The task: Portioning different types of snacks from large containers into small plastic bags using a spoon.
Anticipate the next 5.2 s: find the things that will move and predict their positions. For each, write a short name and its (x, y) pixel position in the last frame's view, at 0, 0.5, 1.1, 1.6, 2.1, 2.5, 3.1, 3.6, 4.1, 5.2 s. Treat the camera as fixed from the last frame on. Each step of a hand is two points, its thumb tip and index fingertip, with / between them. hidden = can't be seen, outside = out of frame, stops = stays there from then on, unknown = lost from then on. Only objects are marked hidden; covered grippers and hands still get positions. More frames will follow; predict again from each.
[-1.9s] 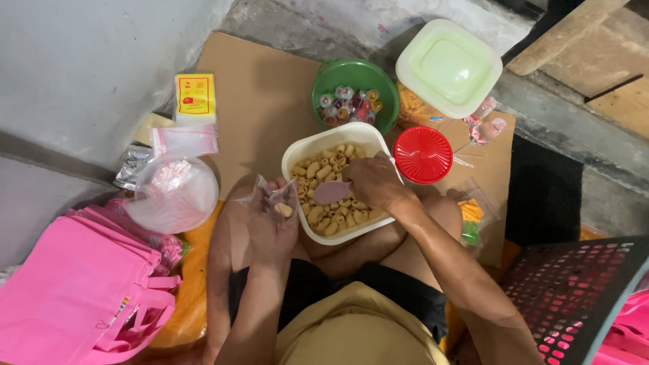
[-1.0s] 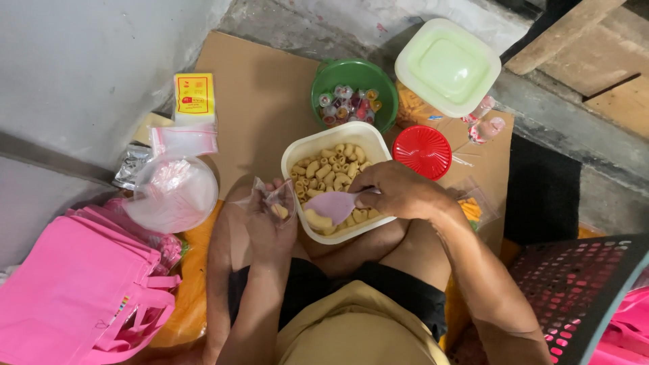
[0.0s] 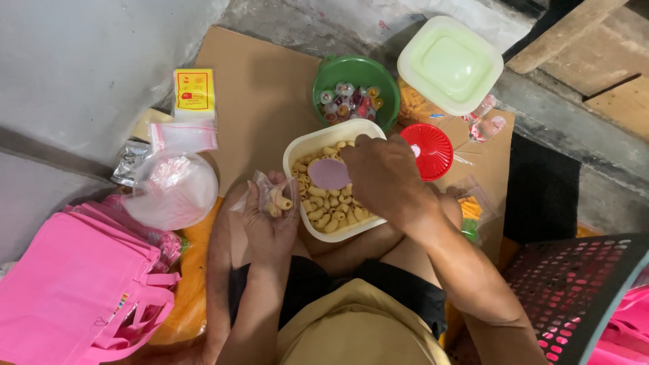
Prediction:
lilac plastic spoon: (340, 172) (333, 186) (335, 202) (341, 206) (297, 194) (305, 190) (318, 197) (310, 198) (362, 159) (357, 190)
right hand: (362, 176)/(355, 166) (349, 192)/(341, 179) (346, 202)/(344, 195) (360, 205)/(355, 202) (311, 199)/(320, 201) (328, 192)/(336, 194) (342, 207)/(338, 204) (338, 204)/(333, 199) (380, 167)/(380, 165) (374, 199)/(368, 189)

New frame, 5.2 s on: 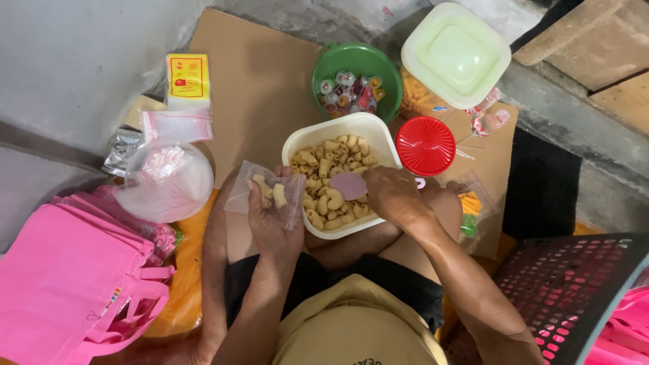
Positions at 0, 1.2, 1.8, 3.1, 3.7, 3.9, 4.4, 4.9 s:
lilac plastic spoon: (358, 186) (352, 186) (341, 171) (348, 194) (338, 196) (343, 199) (303, 199) (370, 149)
right hand: (376, 195)/(370, 184) (367, 189)/(362, 188) (360, 176)/(358, 172) (358, 195)/(357, 190) (348, 196)/(347, 192) (355, 199)/(352, 197) (322, 207)/(326, 203) (389, 188)/(381, 151)

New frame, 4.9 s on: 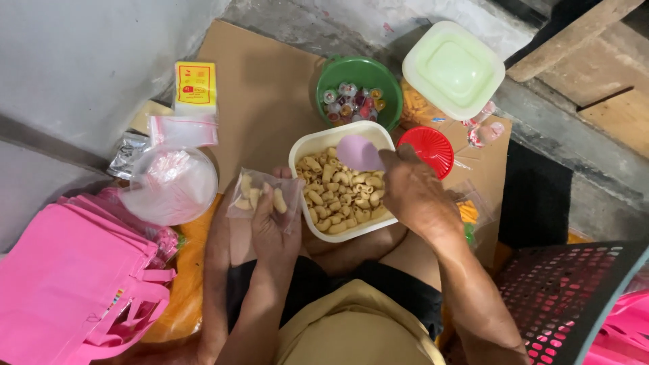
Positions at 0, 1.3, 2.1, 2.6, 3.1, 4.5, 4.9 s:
lilac plastic spoon: (369, 157) (352, 103) stops
small clear bag of pale snacks: (263, 199) (244, 206) (240, 205) (241, 203) (241, 204) (220, 212) (267, 199)
square white snack container: (345, 181) (345, 181) (345, 181) (345, 181) (345, 181) (265, 115) (263, 84)
square white container lid: (453, 71) (451, 79) (356, 191) (350, 188) (351, 186) (263, 99) (260, 59)
left hand: (263, 186)/(273, 173) (255, 200)/(251, 191) (248, 200)/(248, 191) (246, 199)/(246, 189) (246, 198)/(248, 188) (210, 212)/(212, 194) (258, 194)/(266, 180)
right hand: (388, 195)/(381, 159) (469, 117)/(471, 126) (421, 201)/(420, 195) (391, 202)/(420, 186) (336, 190)/(350, 151) (286, 146)/(274, 108) (305, 191)/(312, 181)

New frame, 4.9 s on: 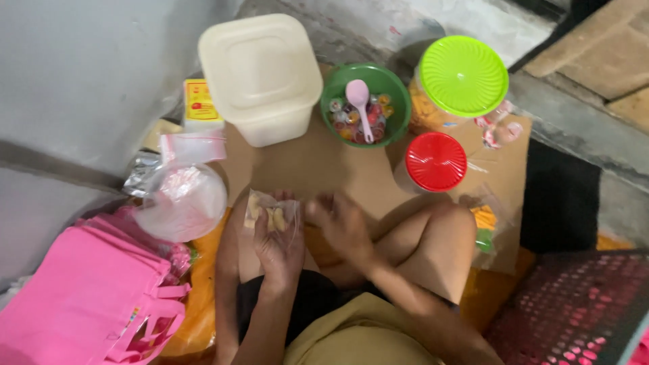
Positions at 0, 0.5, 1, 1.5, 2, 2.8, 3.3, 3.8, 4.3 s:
small clear bag of pale snacks: (271, 215) (349, 218) (375, 235) (358, 244) (358, 247) (357, 243) stops
left hand: (261, 211)/(269, 196) (349, 228)/(333, 210) (365, 234)/(331, 207) (362, 230)/(357, 225) (360, 231)/(346, 216) (360, 230)/(343, 214) (365, 235)/(348, 215) (361, 235)/(341, 214) (356, 238)/(340, 217)
right hand: (307, 207)/(315, 196) (373, 219)/(368, 220) (386, 229)/(380, 230) (370, 225)/(368, 222) (366, 228)/(364, 227) (371, 225)/(368, 230) (367, 230)/(372, 222) stops

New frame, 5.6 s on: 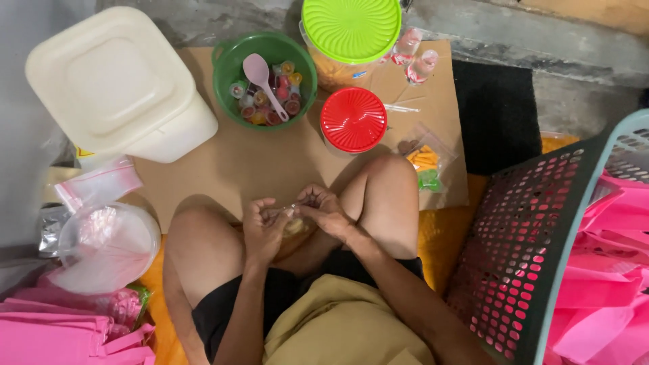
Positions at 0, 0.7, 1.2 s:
small clear bag of pale snacks: (292, 221) (293, 216) (408, 138)
left hand: (288, 212)/(269, 200) (269, 202)/(259, 201) (253, 201)/(254, 201)
right hand: (293, 211)/(297, 200) (296, 195)/(299, 199) (416, 135)/(414, 140)

